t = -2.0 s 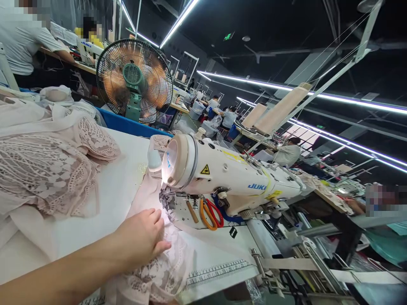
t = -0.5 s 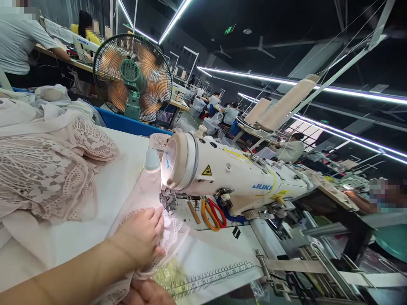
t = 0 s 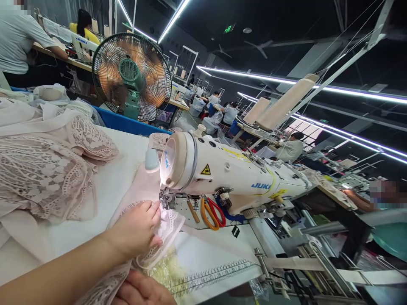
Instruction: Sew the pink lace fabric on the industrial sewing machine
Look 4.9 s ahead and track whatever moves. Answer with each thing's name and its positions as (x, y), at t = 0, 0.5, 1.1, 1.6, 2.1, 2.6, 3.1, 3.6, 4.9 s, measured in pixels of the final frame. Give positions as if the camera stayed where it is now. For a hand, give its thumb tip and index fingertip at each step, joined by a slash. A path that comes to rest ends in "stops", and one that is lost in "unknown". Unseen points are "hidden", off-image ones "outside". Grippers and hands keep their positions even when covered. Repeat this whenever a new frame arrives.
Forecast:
pink lace bra piece: (140, 241) (138, 228) (133, 236) (132, 235) (126, 229) (127, 229) (127, 227) (125, 225) (131, 224)
left hand: (158, 241)/(160, 211) (151, 246)/(162, 233) (130, 258)/(147, 249) (142, 236)/(148, 233) (148, 222)/(150, 226) (147, 219)/(154, 221) (148, 220)/(157, 214) (147, 212)/(158, 208) (147, 187)/(140, 193)

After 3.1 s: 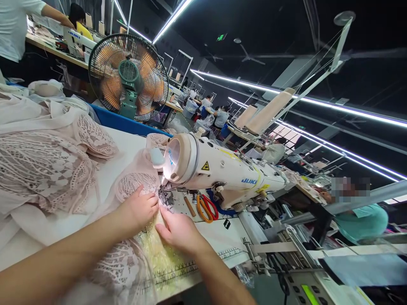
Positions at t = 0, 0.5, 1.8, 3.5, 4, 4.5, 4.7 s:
pink lace bra piece: (129, 222) (127, 220) (137, 216) (143, 223) (144, 222) stops
left hand: (149, 215)/(157, 210) (148, 207)/(158, 204) (151, 182)/(143, 188) (153, 211)/(155, 214) (156, 210)/(158, 210) (155, 207)/(157, 204) (150, 206)/(149, 209)
right hand: (159, 226)/(161, 206) (159, 226)/(161, 206) (138, 273)/(144, 224) (162, 244)/(156, 231) (163, 239)/(157, 230) unknown

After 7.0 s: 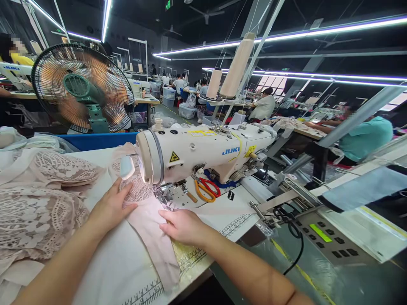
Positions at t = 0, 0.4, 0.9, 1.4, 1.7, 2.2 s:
pink lace bra piece: (142, 202) (142, 197) (141, 202) (140, 200) (138, 195) (135, 191)
left hand: (133, 201)/(129, 185) (143, 204)/(146, 204) (154, 235)/(156, 220) (154, 238)/(161, 221) (151, 225)/(161, 225) (160, 231)/(161, 229)
right hand: (160, 228)/(159, 218) (162, 227)/(162, 222) (177, 242)/(176, 238) (182, 243)/(177, 239) (180, 241)/(175, 233) (171, 233)/(167, 221)

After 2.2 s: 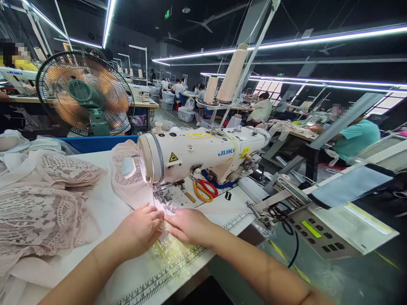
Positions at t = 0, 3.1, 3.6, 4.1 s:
pink lace bra piece: (136, 191) hidden hidden (3, 236)

